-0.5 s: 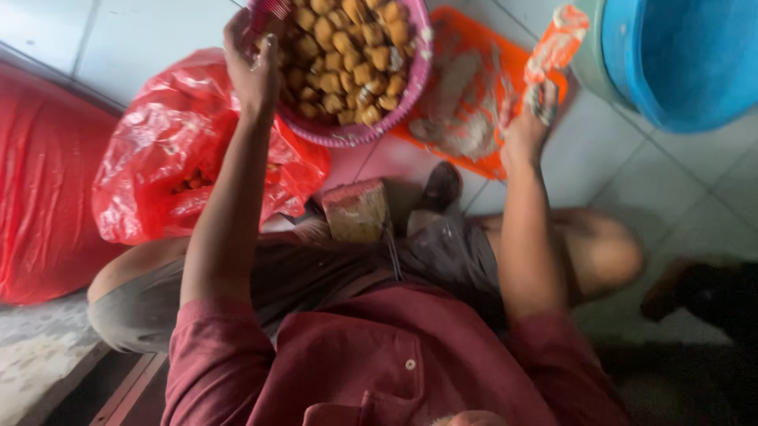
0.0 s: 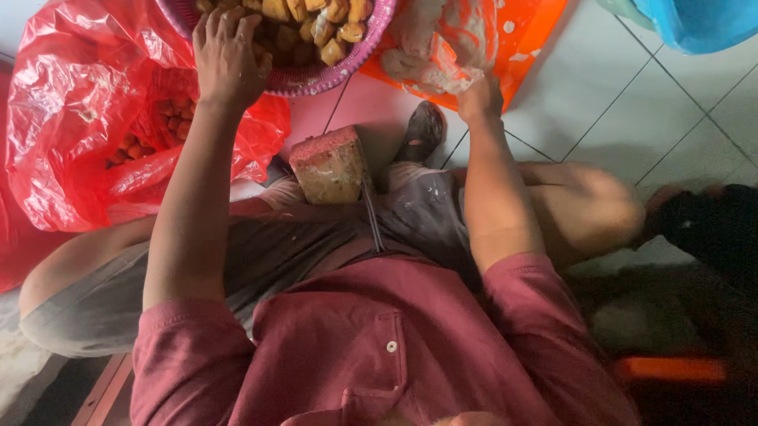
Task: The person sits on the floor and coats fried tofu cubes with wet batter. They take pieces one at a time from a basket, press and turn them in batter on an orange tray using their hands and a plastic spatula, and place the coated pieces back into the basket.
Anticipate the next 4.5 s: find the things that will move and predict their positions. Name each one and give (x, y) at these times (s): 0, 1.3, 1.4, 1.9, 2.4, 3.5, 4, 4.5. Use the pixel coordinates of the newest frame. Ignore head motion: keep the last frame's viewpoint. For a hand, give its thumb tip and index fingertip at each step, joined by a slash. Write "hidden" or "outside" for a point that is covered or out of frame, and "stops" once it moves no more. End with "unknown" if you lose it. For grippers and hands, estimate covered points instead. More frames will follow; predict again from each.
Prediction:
orange plastic spatula: (450, 59) outside outside outside outside (472, 6) (473, 27) (462, 48)
fried tofu cube: hidden hidden hidden hidden (422, 37) outside outside outside
left hand: (263, 59)/(252, 21) (269, 43)/(248, 12) (269, 24)/(255, 2) outside (416, 37)/(433, 33) (416, 59)/outside (426, 34)/outside outside
right hand: (462, 84)/(464, 68) (547, 8)/(538, 14) (554, 20)/(544, 27) (497, 42)/(509, 30) (471, 50)/(475, 47) (482, 52)/(479, 28) (473, 63)/(489, 43) (471, 80)/(484, 66)

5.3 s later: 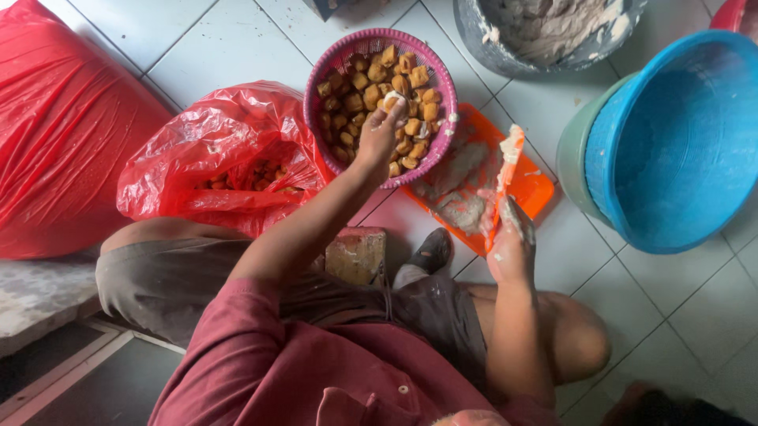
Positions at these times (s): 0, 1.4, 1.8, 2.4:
orange plastic spatula: (507, 169) (470, 221) (467, 227) (467, 227)
right hand: (504, 200)/(483, 194) (453, 205)/(490, 193) (575, 341)/(605, 331) (477, 385)/(473, 380)

